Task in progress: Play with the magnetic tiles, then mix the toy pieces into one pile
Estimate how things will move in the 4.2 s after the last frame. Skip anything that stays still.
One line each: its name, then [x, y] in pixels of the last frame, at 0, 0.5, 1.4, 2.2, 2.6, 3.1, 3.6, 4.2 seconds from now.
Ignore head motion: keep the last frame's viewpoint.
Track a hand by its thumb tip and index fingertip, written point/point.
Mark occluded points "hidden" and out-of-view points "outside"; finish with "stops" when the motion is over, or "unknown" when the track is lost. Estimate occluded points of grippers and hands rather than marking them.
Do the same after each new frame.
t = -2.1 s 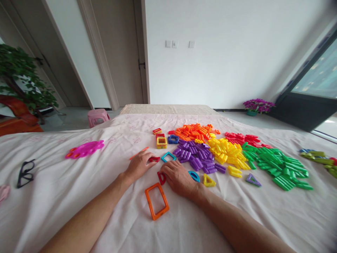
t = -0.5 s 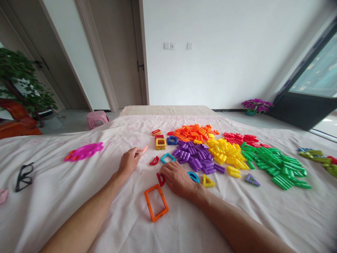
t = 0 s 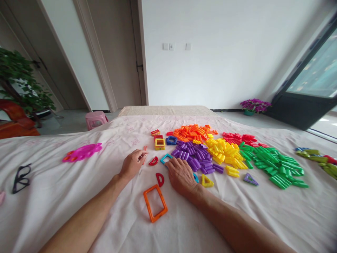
blue semicircle magnetic tile: [196, 178] [196, 178] hidden [174, 179] [172, 181] stops
right hand: [170, 170]/[165, 167] [170, 173]/[164, 169] [182, 181]/[178, 172] [176, 170]/[170, 168] [176, 170]/[169, 168] [175, 167]/[170, 165] stops

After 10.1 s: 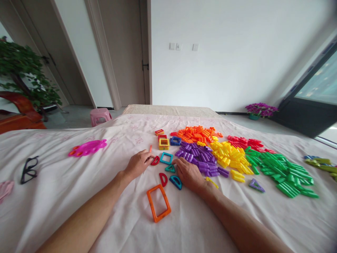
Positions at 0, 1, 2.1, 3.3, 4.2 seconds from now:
teal triangle magnetic tile: [171, 169] [171, 169] [171, 169] [170, 171] [154, 161]
left hand: [151, 159]/[154, 159] [151, 159]/[154, 159] [150, 158]/[154, 158] [170, 188]/[173, 163] [190, 195]/[193, 170]
right hand: [179, 167]/[173, 164] [179, 167]/[173, 164] [178, 167]/[173, 165] [194, 151]/[190, 146] [229, 145]/[231, 140]

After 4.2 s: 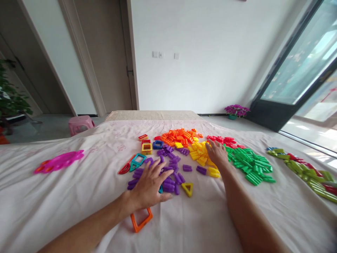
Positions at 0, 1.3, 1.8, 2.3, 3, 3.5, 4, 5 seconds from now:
pink octopus pop toy: [61, 162] [61, 162] [61, 162] [61, 162] [61, 162] [61, 162] [61, 162] [131, 143]
light blue square magnetic tile: [138, 160] [138, 160] [126, 154] [125, 154] hidden hidden hidden hidden
orange rectangle magnetic tile: [141, 216] [151, 207] [130, 198] [130, 196] [114, 213] [101, 198] stops
yellow triangle magnetic tile: [187, 189] [187, 189] [187, 189] [162, 190] [132, 190] [120, 189] stops
left hand: [170, 196]/[172, 172] [181, 185]/[179, 173] [138, 165]/[140, 168] [183, 192]/[184, 182] [126, 171]/[134, 165] [173, 188]/[175, 174] [133, 162]/[135, 163] [123, 139]/[120, 138]
right hand: [206, 144]/[208, 140] [186, 153]/[185, 150] [173, 154]/[168, 153] [195, 152]/[194, 149] [180, 155]/[178, 151] [196, 150]/[198, 146] [184, 152]/[181, 149] [160, 168]/[163, 144]

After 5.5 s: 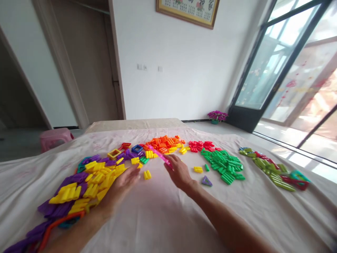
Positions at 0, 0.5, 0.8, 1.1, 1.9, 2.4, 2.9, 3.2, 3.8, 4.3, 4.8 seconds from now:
pink octopus pop toy: [158, 155] [245, 152] [235, 158] [214, 157] [220, 145] [194, 144] [190, 152] [187, 157] [182, 151] [215, 168] [159, 163]
left hand: [137, 175]/[139, 166] [132, 194]/[138, 184] [132, 194]/[138, 184] [132, 194]/[139, 183] [132, 195]/[137, 184] [133, 196]/[138, 184] [132, 196]/[138, 185] [132, 194]/[139, 183] [168, 252]/[184, 234] [194, 219]/[193, 204] [139, 186]/[146, 181]
right hand: [167, 164]/[163, 156] [247, 159]/[248, 158] [240, 163]/[240, 160] [219, 165]/[216, 160] [224, 148]/[224, 146] [203, 148]/[201, 145] unknown

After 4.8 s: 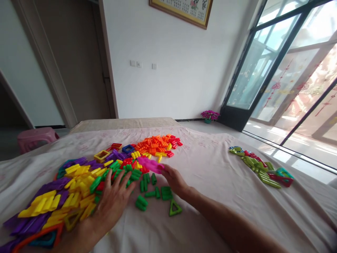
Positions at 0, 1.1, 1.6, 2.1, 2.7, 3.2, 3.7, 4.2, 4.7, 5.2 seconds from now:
pink octopus pop toy: [151, 165] [168, 138] [151, 146] [144, 148] [157, 153] [167, 137] [157, 131] [148, 135] [147, 142] [143, 133]
left hand: [128, 191]/[136, 185] [139, 205]/[146, 193] [132, 206]/[146, 194] [119, 204]/[124, 194] [103, 198]/[113, 185] [112, 203]/[122, 190] stops
right hand: [163, 170]/[158, 166] [173, 140]/[171, 138] [160, 153]/[156, 151] [158, 148]/[153, 145] [171, 157]/[165, 154] [172, 143]/[171, 145] [162, 134]/[162, 134] [156, 138]/[154, 138] [158, 140]/[156, 142] [150, 135]/[149, 136]

